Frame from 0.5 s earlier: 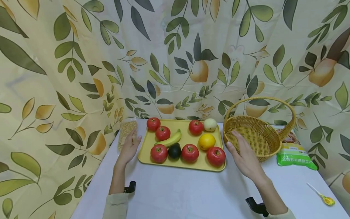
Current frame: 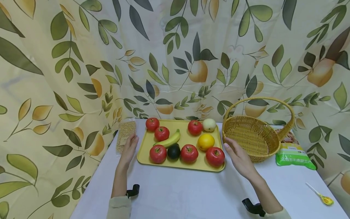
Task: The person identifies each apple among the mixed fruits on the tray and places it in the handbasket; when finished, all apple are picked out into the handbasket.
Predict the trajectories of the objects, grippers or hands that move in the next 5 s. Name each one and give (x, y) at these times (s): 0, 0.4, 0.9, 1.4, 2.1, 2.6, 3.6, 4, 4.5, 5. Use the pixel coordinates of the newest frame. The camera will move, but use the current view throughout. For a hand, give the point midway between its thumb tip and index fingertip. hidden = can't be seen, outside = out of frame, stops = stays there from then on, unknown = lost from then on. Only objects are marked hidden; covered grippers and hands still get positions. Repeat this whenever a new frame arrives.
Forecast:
red apple: (215, 156) (215, 156) (214, 157) (213, 157) (213, 157) (213, 157) (217, 150) (221, 146) (223, 141) (228, 134)
left hand: (143, 136) (144, 139) (146, 149) stops
right hand: (230, 141) (227, 143) (224, 148) (222, 149) (223, 150) (222, 150) (226, 142) (231, 138) (234, 133) (239, 127)

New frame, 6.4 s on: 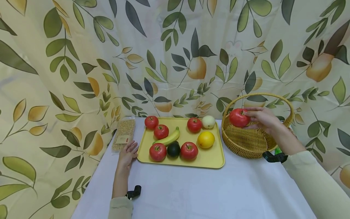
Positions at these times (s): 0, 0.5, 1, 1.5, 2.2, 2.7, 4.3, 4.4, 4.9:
right hand: (249, 110) (249, 112) (247, 111) (246, 111) (248, 115) (247, 117) (252, 116) (253, 115) (254, 110)

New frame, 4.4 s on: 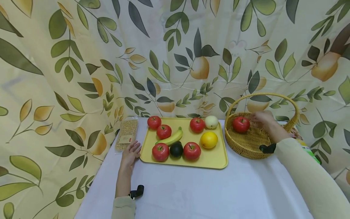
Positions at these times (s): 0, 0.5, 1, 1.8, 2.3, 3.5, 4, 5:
right hand: (257, 115) (258, 110) (258, 113) (235, 123) (219, 131) (202, 140) (198, 144) (201, 143)

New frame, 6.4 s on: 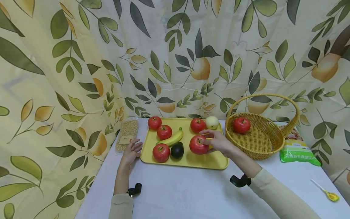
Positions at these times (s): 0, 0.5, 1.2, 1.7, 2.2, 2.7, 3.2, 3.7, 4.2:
red apple: (199, 145) (202, 141) (210, 133) (217, 129) (222, 127) (230, 124) (237, 122) (244, 120) (253, 119)
right hand: (207, 138) (210, 134) (218, 126) (226, 122) (231, 120) (238, 118) (246, 115) (254, 113) (263, 112)

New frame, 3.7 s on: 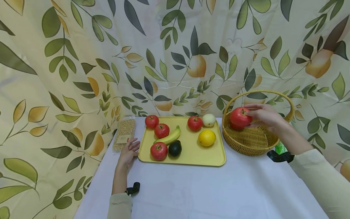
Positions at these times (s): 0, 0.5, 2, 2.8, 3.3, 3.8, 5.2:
red apple: (241, 117) (249, 115) (255, 121) hidden hidden (250, 125) (250, 125)
right hand: (250, 110) (259, 108) (267, 116) unknown

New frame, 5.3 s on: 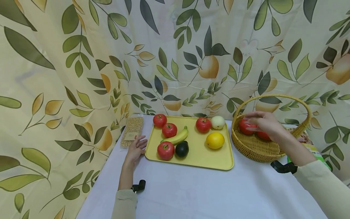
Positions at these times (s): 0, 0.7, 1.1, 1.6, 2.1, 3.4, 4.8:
right hand: (252, 117) (236, 116) (231, 115) (226, 114) (223, 115) (217, 115) (209, 119)

